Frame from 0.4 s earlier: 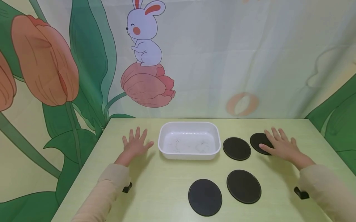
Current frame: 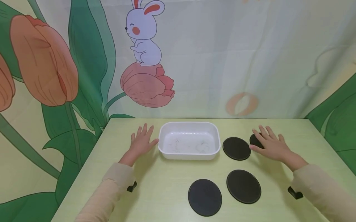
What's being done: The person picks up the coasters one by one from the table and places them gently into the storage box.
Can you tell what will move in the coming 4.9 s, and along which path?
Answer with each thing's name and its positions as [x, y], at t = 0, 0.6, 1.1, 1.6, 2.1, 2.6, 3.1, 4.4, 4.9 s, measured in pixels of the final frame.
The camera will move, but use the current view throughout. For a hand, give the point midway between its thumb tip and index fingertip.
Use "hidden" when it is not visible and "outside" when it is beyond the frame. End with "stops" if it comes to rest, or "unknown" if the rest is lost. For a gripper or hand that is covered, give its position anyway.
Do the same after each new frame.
right hand: [246, 135] [231, 141] [223, 146] [216, 151] [210, 162] [207, 172] [204, 178] [207, 178] [205, 173]

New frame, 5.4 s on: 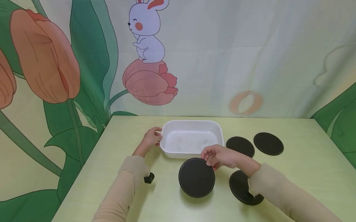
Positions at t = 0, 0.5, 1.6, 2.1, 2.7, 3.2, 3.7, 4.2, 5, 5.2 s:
round black coaster: [196, 178] [191, 155] [187, 137] [188, 140] stops
right hand: [203, 158] [201, 142] [197, 132] [198, 135] [200, 136] [201, 136] [210, 141] [222, 148] [234, 162] [235, 165]

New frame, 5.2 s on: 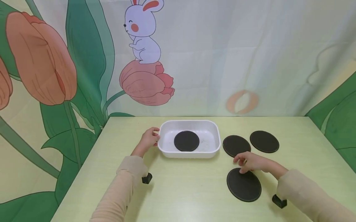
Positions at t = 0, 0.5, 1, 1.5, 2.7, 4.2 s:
round black coaster: [244, 184] [244, 185] [244, 184] [244, 185] [233, 178] [191, 134]
right hand: [232, 163] [234, 166] [235, 166] [235, 167] [232, 158] [201, 129]

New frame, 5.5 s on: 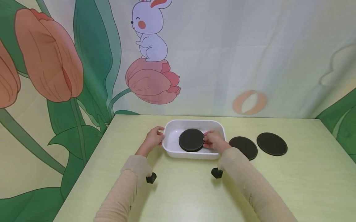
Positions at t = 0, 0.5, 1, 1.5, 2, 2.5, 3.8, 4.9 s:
right hand: [201, 136] [203, 135] [204, 131] [214, 122] [228, 123] [233, 128] [237, 138] [240, 141]

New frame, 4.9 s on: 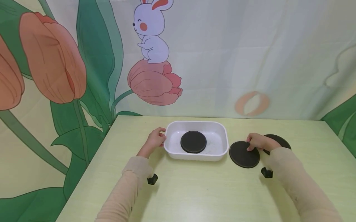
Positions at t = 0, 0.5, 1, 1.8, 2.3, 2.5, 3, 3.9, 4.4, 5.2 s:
round black coaster: [244, 154] [246, 154] [251, 156] [233, 144] [217, 138] [212, 137] [202, 137] [194, 138] stops
right hand: [242, 143] [246, 140] [250, 141] [237, 132] [223, 128] [219, 128] [210, 130] [203, 133] [204, 135] [208, 128]

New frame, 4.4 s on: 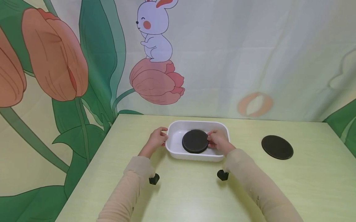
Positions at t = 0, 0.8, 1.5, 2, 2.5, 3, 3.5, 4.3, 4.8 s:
round black coaster: [277, 147] [277, 147] [277, 147] [277, 147] [277, 147] [277, 147] [277, 148] [275, 153] [273, 155]
right hand: [205, 136] [210, 128] [228, 127] [242, 129] [252, 131] [259, 133] [264, 137] [270, 144] [270, 146]

